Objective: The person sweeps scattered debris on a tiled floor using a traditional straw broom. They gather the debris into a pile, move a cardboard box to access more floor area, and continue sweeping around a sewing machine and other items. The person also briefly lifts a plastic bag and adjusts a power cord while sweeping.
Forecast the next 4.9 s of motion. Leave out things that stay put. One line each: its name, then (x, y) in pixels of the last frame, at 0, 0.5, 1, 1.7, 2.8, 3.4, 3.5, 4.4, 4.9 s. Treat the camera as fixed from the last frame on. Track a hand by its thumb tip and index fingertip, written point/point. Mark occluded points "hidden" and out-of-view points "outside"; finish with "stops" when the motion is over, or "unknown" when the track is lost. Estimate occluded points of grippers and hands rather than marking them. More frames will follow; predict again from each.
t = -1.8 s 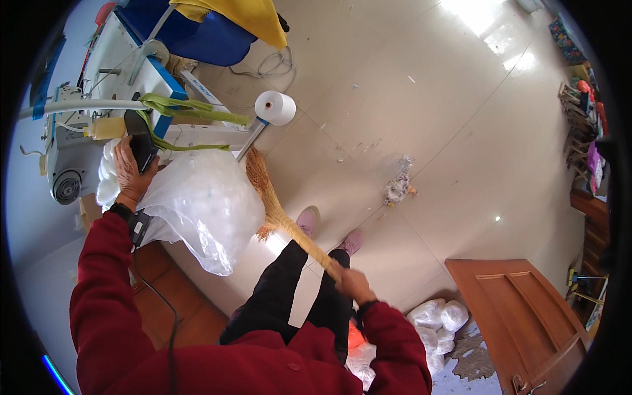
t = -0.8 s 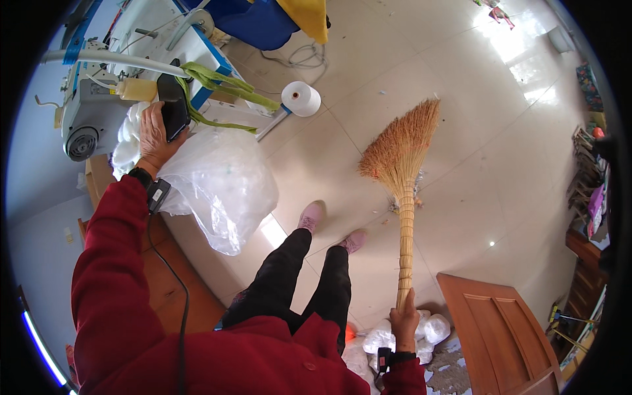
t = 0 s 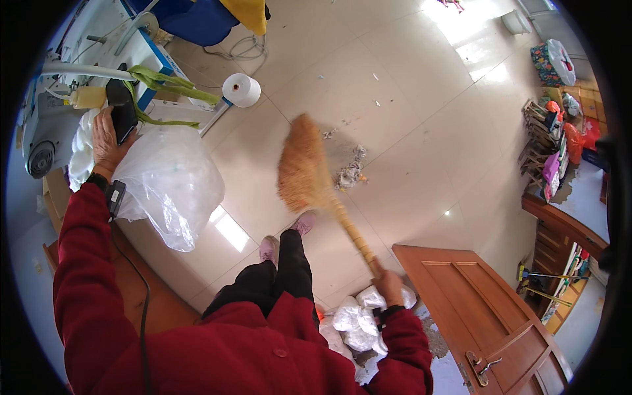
straw broom: (321, 191) (392, 172) (304, 232) (420, 186) (406, 172) (309, 105) (322, 97) (277, 25) (275, 30)
left hand: (129, 127)/(112, 105) (132, 123)/(114, 101) (132, 114)/(114, 94) (127, 115)/(111, 96) (135, 148)/(117, 116) (131, 185)/(104, 169) (143, 205)/(116, 190) (275, 154)/(270, 145) (282, 175)/(277, 168)
right hand: (375, 280)/(376, 257) (401, 297)/(418, 275) (347, 312)/(350, 292) (423, 287)/(438, 278) (396, 296)/(407, 293) (391, 156)/(386, 135) (403, 156)/(400, 135) (335, 80)/(327, 68) (325, 75)/(325, 58)

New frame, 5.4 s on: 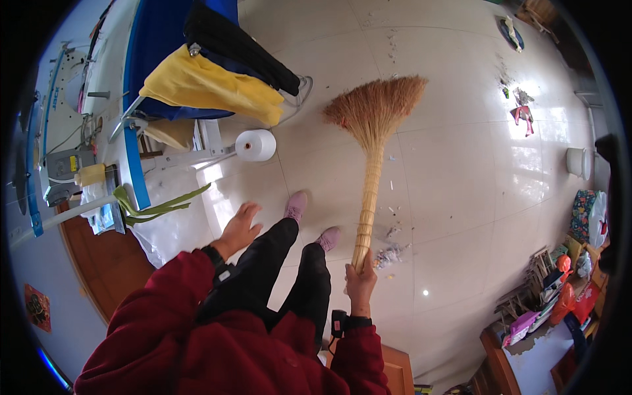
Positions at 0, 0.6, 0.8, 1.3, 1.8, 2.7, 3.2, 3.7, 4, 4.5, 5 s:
straw broom: (374, 140) (374, 173) (371, 174) (341, 145) (265, 117) (251, 115) (236, 98) (267, 112) (275, 110) (285, 121) (253, 92)
black garment: (240, 49) (227, 45) (194, 45) (149, 49) (146, 52) (149, 58) (139, 65) (147, 64) (151, 59) (155, 60) (149, 59)
yellow garment: (210, 89) (210, 89) (205, 87) (144, 96) (151, 103) (154, 109) (154, 118) (153, 116) (148, 118) (154, 114) (151, 119)
left hand: (260, 226)/(260, 208) (302, 89)/(302, 69) (255, 73)/(229, 69) (196, 88)/(171, 89) (200, 90)/(176, 89) (206, 93)/(181, 91) (203, 96)/(177, 89) (206, 96)/(184, 94) (201, 99)/(177, 96) stops
right hand: (349, 266)/(369, 250) (360, 283)/(369, 275) (352, 284)/(362, 280) (355, 264)/(363, 255) (307, 204)/(312, 194) (330, 163)/(329, 156) (284, 121)/(278, 107) (305, 200)/(310, 175) (318, 196)/(322, 172) (322, 227)/(331, 203) (327, 129)/(315, 114)

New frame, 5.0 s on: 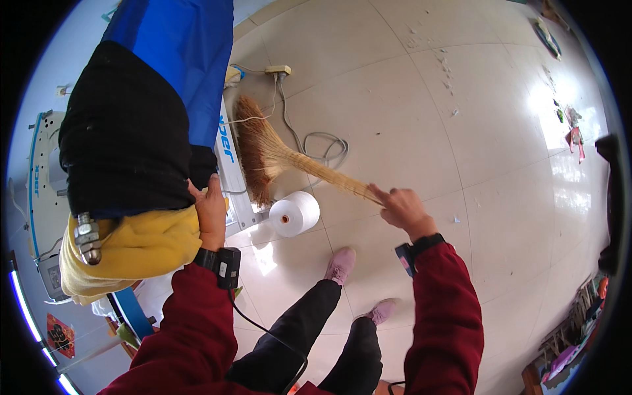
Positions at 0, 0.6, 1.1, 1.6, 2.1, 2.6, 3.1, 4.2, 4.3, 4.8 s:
straw broom: (283, 156) (293, 156) (357, 198) (357, 141) (415, 124) (330, 143) (427, 170) (407, 199) (397, 184) (413, 210)
black garment: (128, 128) (131, 132) (166, 124) (182, 122) (184, 125) (177, 116) (184, 121) (198, 114) (195, 112) (188, 117)
yellow garment: (133, 249) (131, 237) (145, 217) (158, 212) (161, 217) (154, 207) (162, 209) (159, 192) (157, 190) (158, 203)
left hand: (214, 177)/(180, 170) (214, 182)/(182, 173) (228, 178)/(200, 167) (251, 183)/(222, 166) (251, 186)/(231, 171) (259, 193)/(230, 164) (257, 198)/(232, 176) (260, 202)/(239, 189) (260, 203)/(240, 190) (263, 198)/(238, 182)
right hand: (387, 205)/(371, 184) (338, 259)/(345, 234) (390, 332)/(410, 310) (398, 272)/(415, 246) (413, 270)/(436, 251) (359, 258)/(375, 235) (442, 312)/(462, 290) (379, 347)/(386, 339) (376, 337)/(382, 332) (390, 361)/(403, 351)

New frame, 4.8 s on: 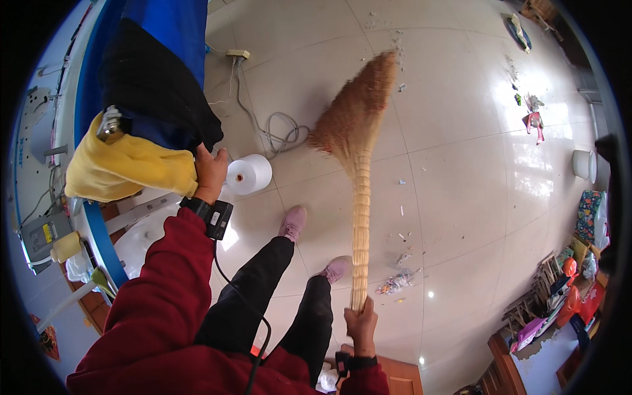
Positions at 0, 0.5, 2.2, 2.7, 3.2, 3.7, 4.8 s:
straw broom: (359, 163) (368, 204) (334, 181) (415, 227) (363, 217) (444, 244) (282, 31)
black garment: (158, 84) (173, 76) stops
gray power cord: (283, 131) (283, 131) (251, 128) (282, 122) stops
left hand: (223, 149)/(202, 136) (258, 126)/(237, 107) (254, 140)/(252, 143) (286, 160)/(279, 153) (255, 228)/(255, 226) (252, 239)/(251, 229) (245, 33)/(256, 28)
right hand: (349, 308)/(361, 299) (342, 327)/(352, 325) (379, 264)/(386, 260) (397, 333)/(406, 330) (380, 310)/(396, 297) (419, 359)/(436, 349) (350, 91)/(346, 70)

